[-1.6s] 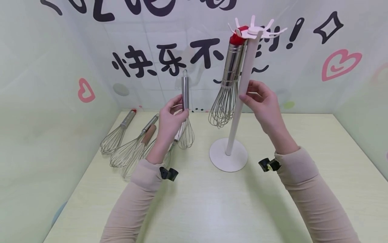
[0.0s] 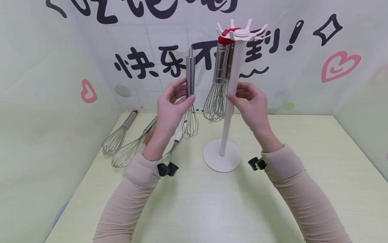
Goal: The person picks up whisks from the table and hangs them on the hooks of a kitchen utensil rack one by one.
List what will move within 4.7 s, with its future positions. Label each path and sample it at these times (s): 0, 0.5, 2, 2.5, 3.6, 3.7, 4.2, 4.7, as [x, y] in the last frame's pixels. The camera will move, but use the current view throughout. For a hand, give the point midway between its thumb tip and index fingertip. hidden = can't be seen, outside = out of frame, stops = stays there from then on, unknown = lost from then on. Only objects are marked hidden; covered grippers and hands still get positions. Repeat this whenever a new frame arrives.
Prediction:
steel-handled whisk: [190, 92] [192, 85] [204, 75] [208, 79] [213, 84] stops
left hand: [185, 88] [186, 80] [199, 74] [202, 78] [207, 87] [207, 87] [204, 89] [189, 97]

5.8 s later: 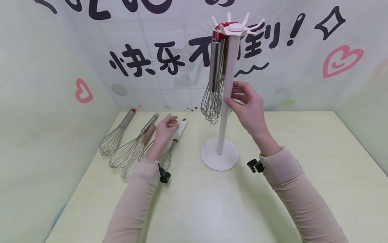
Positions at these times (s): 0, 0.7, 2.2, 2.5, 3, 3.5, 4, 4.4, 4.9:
white-handled whisk: [176, 139] [176, 139] [176, 138] [176, 138] [175, 138] [175, 136] [176, 132] [178, 129] [180, 122]
left hand: [172, 121] [172, 128] [173, 133] [173, 133] [172, 132] [172, 128] [174, 124] [176, 120] [178, 113]

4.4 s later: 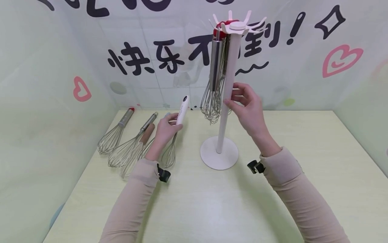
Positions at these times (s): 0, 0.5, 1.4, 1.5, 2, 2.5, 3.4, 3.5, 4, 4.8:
white-handled whisk: [178, 129] [180, 122] [180, 110] [180, 109] [177, 100] [176, 95] [180, 83] [181, 82] [183, 79] [185, 80]
white utensil rack: [227, 96] [228, 95] [225, 95] [224, 95] [219, 95] [214, 95] stops
left hand: [175, 119] [177, 112] [176, 101] [176, 99] [172, 91] [171, 86] [176, 75] [177, 75] [179, 72] [181, 72]
right hand: [222, 93] [222, 94] [220, 95] [219, 95] [213, 94] [208, 93] stops

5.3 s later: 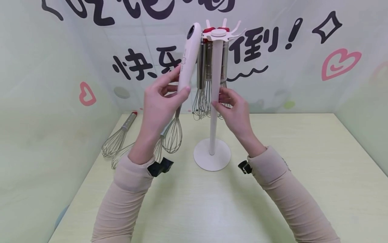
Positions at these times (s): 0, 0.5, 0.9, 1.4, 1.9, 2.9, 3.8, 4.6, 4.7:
white-handled whisk: [183, 87] [190, 87] [191, 84] stops
left hand: [181, 77] [186, 80] [186, 82] [186, 82] [181, 85] [158, 112] [156, 126] [157, 129] [158, 129]

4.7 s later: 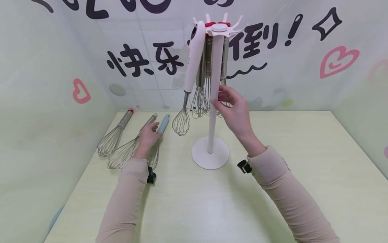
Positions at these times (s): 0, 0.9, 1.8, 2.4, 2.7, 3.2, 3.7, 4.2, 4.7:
blue-handled whisk: [159, 138] [158, 137] [159, 136] [157, 131] [157, 126] [157, 115] [160, 108] [161, 104] [158, 98]
left hand: [155, 128] [155, 132] [155, 130] [152, 122] [152, 116] [150, 107] [153, 100] [156, 97] [153, 94]
right hand: [208, 94] [208, 95] [209, 95] [208, 95] [208, 95] [209, 92] [210, 78] [210, 77] [208, 76]

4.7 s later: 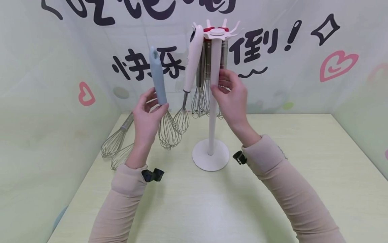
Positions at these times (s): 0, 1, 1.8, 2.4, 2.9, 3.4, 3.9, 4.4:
blue-handled whisk: [162, 100] [150, 91] [159, 94] [165, 97] [169, 97] [169, 94] [170, 91] [169, 89]
left hand: [156, 97] [146, 87] [155, 91] [160, 94] [165, 94] [165, 93] [166, 89] [165, 85]
right hand: [209, 79] [204, 80] [227, 38] [222, 29] [223, 30] [222, 32] [220, 32] [214, 35]

